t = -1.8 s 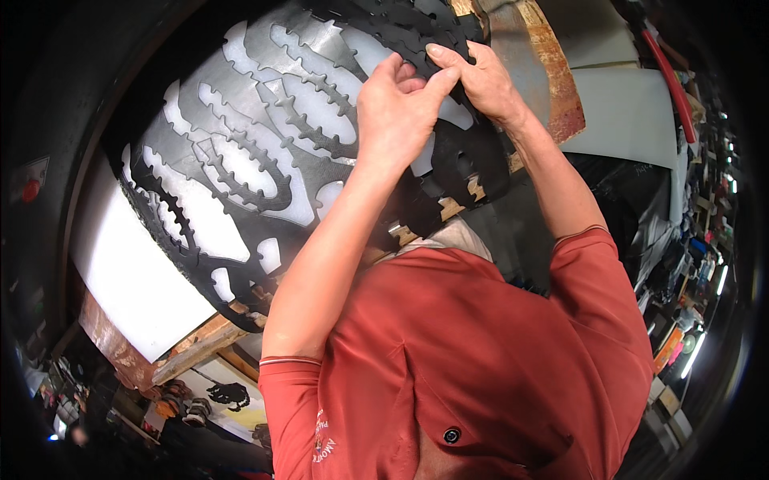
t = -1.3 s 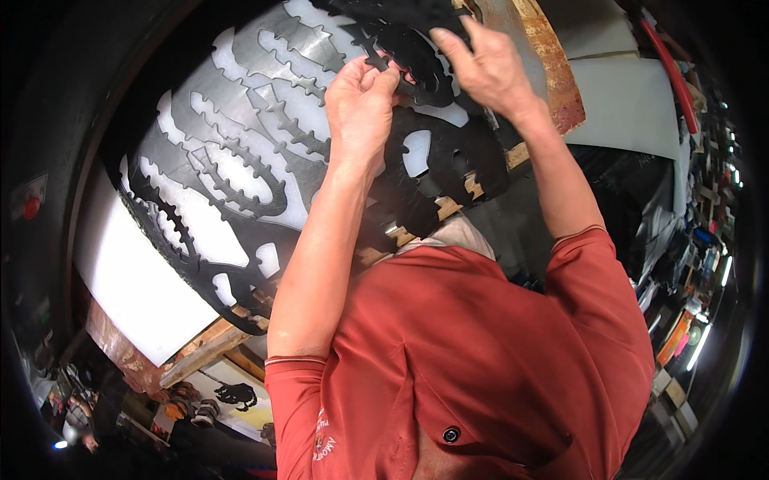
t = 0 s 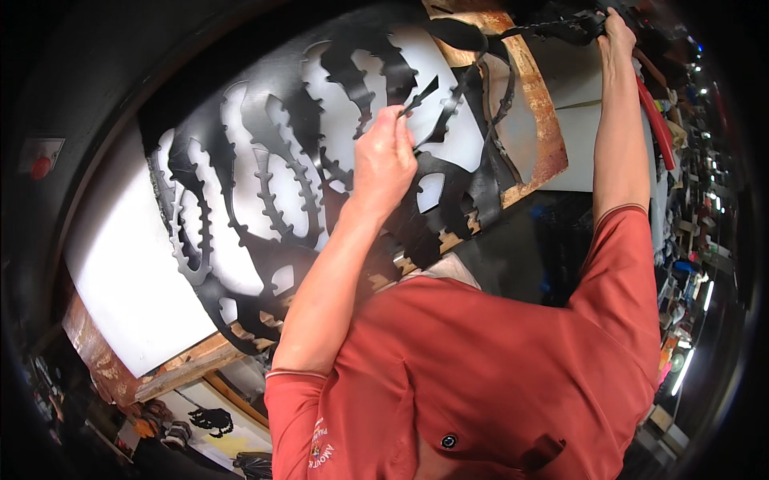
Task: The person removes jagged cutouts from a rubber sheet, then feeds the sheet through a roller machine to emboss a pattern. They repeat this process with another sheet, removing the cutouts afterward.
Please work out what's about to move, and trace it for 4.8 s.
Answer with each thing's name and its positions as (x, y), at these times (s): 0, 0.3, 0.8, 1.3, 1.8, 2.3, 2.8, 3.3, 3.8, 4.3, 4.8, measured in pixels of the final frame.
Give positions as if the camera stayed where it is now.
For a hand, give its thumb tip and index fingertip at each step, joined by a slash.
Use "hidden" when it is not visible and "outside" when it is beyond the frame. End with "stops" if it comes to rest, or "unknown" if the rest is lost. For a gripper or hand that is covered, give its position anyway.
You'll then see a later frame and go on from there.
large black rubber sheet: (324, 168) (353, 129) (400, 106) (404, 93) (377, 109) (374, 117) (366, 118) (407, 130) (348, 121) stops
bunch of jagged black rubber cutouts: (577, 26) (599, 47) (584, 61) (558, 85) (503, 61) (488, 50) (517, 70) (495, 65) (562, 63) (429, 42) (243, 229)
left hand: (404, 124)/(405, 114) (374, 143)/(376, 128) (502, 98)/(497, 79) (502, 96)/(502, 95) (483, 143)/(484, 132) (491, 145)/(482, 139) (487, 118)/(479, 124) (490, 23)/(486, 41) (421, 118)/(418, 105) (450, 176)/(450, 165) (254, 263)/(280, 229)
right hand: (610, 12)/(609, 16) (633, 38)/(628, 36) (625, 32)/(625, 37) (576, 62)/(569, 62) (498, 59)/(487, 71) (476, 54)/(471, 71) (516, 62)/(512, 54) (499, 59)/(497, 67) (576, 43)/(565, 50) (521, 42)/(543, 55) (319, 266)/(302, 251)

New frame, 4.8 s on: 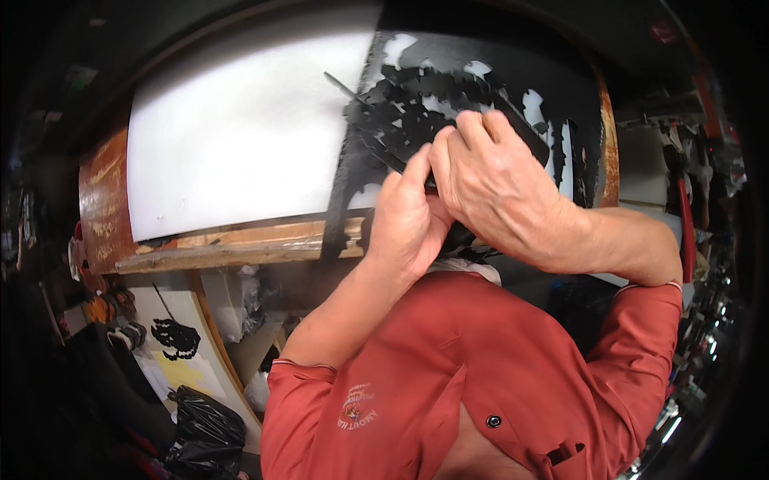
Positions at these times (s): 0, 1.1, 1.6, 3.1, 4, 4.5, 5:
bunch of jagged black rubber cutouts: (427, 114) (341, 141) (248, 152) (131, 380) (181, 339) (183, 337) (171, 335)
left hand: (421, 144)/(450, 134) (347, 188)/(366, 167) (242, 185)/(232, 154) (134, 374)/(131, 373) (191, 346)/(195, 346) (191, 342)/(195, 340) (179, 344)/(185, 339)
right hand: (473, 176)/(469, 156) (393, 172)/(375, 124) (273, 162)/(233, 120) (185, 319)/(190, 312) (181, 332)/(190, 315) (188, 339)/(196, 325) (174, 344)/(179, 337)

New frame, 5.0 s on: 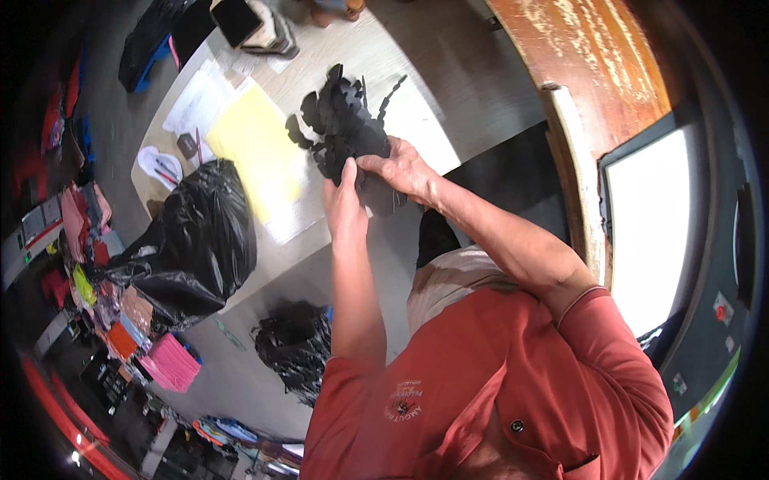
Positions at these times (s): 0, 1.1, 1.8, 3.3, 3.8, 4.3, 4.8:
large black rubber sheet: (633, 367) (633, 367) (633, 367) (619, 345) (617, 331) (624, 326) (621, 333)
sole-shaped metal cutting die: hidden hidden hidden (602, 411) (601, 397) (624, 393) (656, 316)
bunch of jagged black rubber cutouts: (348, 132) (603, 49) (618, 69) stops
small stack of jagged black rubber cutouts: (354, 142) (605, 53) hidden hidden hidden hidden hidden
left hand: (346, 159)/(346, 153) (575, 37)/(557, 7) (660, 272)/(661, 252) (629, 272)/(619, 274) (649, 281)/(659, 269) (646, 291)/(655, 280) (641, 306)/(650, 302)
right hand: (360, 162)/(361, 154) (602, 69)/(599, 101) (643, 325)/(653, 317) (591, 396)/(585, 398) (584, 396)/(594, 406) (609, 407)/(620, 397) (634, 337)/(654, 331)

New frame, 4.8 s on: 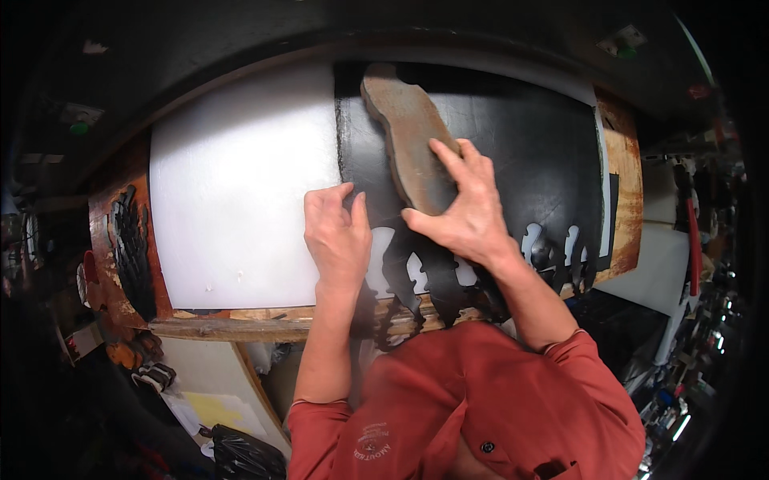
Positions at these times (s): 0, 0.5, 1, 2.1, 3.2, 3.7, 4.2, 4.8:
sole-shaped metal cutting die: (411, 138) (414, 168) (409, 184) (401, 155) (388, 172) stops
sliding wooden tray with white cutting board: (367, 186) (367, 186) (367, 186) (367, 186) (367, 186) (379, 201) (402, 225) (390, 228)
left hand: (357, 200)/(348, 185) (365, 187)/(365, 168) (359, 183)/(358, 162) (338, 86)/(360, 56) (357, 248)/(357, 233) (426, 296)/(422, 298) (422, 287)/(412, 292) (425, 284)/(412, 288)
right hand: (415, 215)/(437, 145) (422, 227)/(431, 147) (424, 192)/(434, 134) (418, 237)/(417, 168) (490, 202)/(485, 175) (496, 209)/(492, 200) (632, 228)/(624, 224) (529, 247)/(533, 247)

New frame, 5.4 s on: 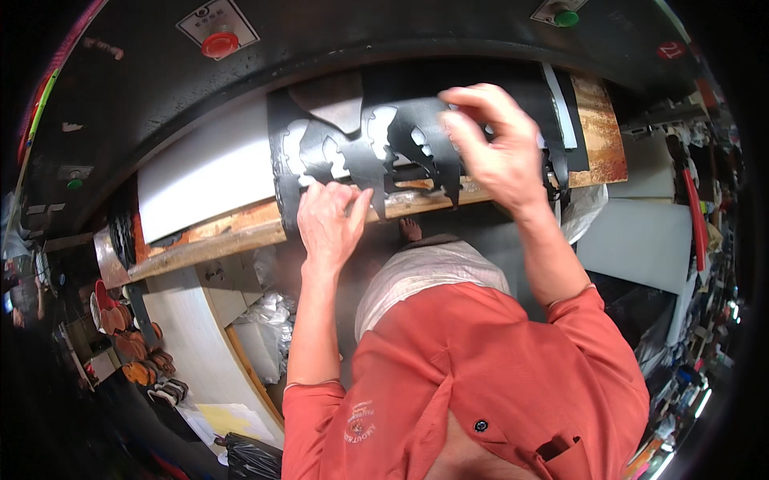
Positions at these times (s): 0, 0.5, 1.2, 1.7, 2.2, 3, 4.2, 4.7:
sole-shaped metal cutting die: (332, 101) (328, 76) (408, 34) (402, 61) (407, 61) (407, 61) (393, 57) (391, 66)
sliding wooden tray with white cutting board: (336, 150) (338, 130) stops
left hand: (366, 195)/(355, 200) (299, 98)/(295, 75) (326, 102)/(310, 79) (324, 99)/(309, 77) (318, 99)/(307, 78) (351, 76)/(353, 50) (339, 29)/(344, 18) (335, 26)/(334, 14)
right hand: (450, 122)/(451, 104) (325, 122)/(341, 64) (415, 94)/(419, 41) (420, 97)/(427, 55) (474, 97)/(477, 78) (458, 106)/(468, 77) (414, 112)/(412, 55) (399, 110)/(402, 57)

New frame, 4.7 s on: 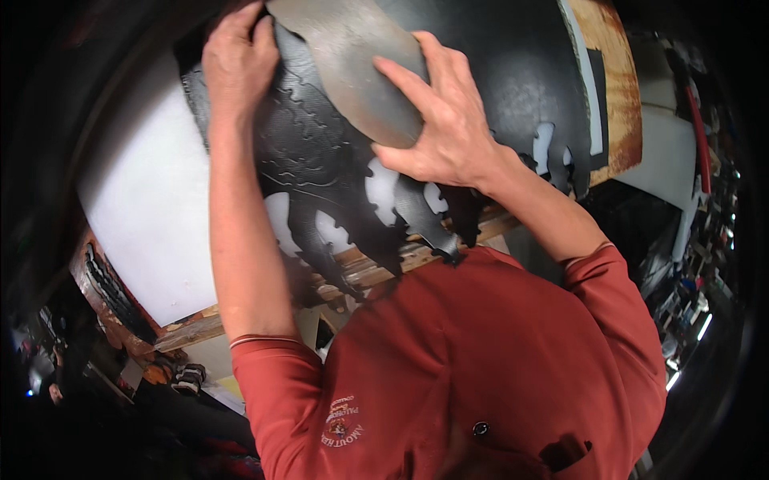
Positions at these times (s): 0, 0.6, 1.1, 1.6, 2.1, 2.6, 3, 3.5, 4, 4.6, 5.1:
sole-shaped metal cutting die: (361, 66) (365, 79) (365, 79) (365, 79) hidden hidden hidden (326, 121) (331, 86) (431, 55) (402, 68)
sliding wooden tray with white cutting board: (312, 144) (312, 144) (312, 144) (318, 141) (347, 161) (352, 163) (345, 155) (293, 160) (296, 150) stops
left hand: (262, 18)/outside (254, 21)/outside (254, 91)/(253, 70) (388, 218)/(384, 229) (393, 216)/(384, 225) (397, 216)/(384, 229) (394, 223)/(384, 239) (337, 240)/(337, 239) (275, 86)/(251, 56) (270, 90)/(246, 64) (235, 39)/(230, 31)
right hand: (385, 140)/(378, 65) (484, 116)/(463, 69) (498, 124)/(485, 103) (536, 82)/(526, 79) (599, 131)/(595, 130) (513, 169)/(527, 163) (515, 177)/(520, 171) (377, 166)/(383, 111) (357, 164)/(349, 92) (446, 141)/(455, 66) (426, 136)/(423, 76)

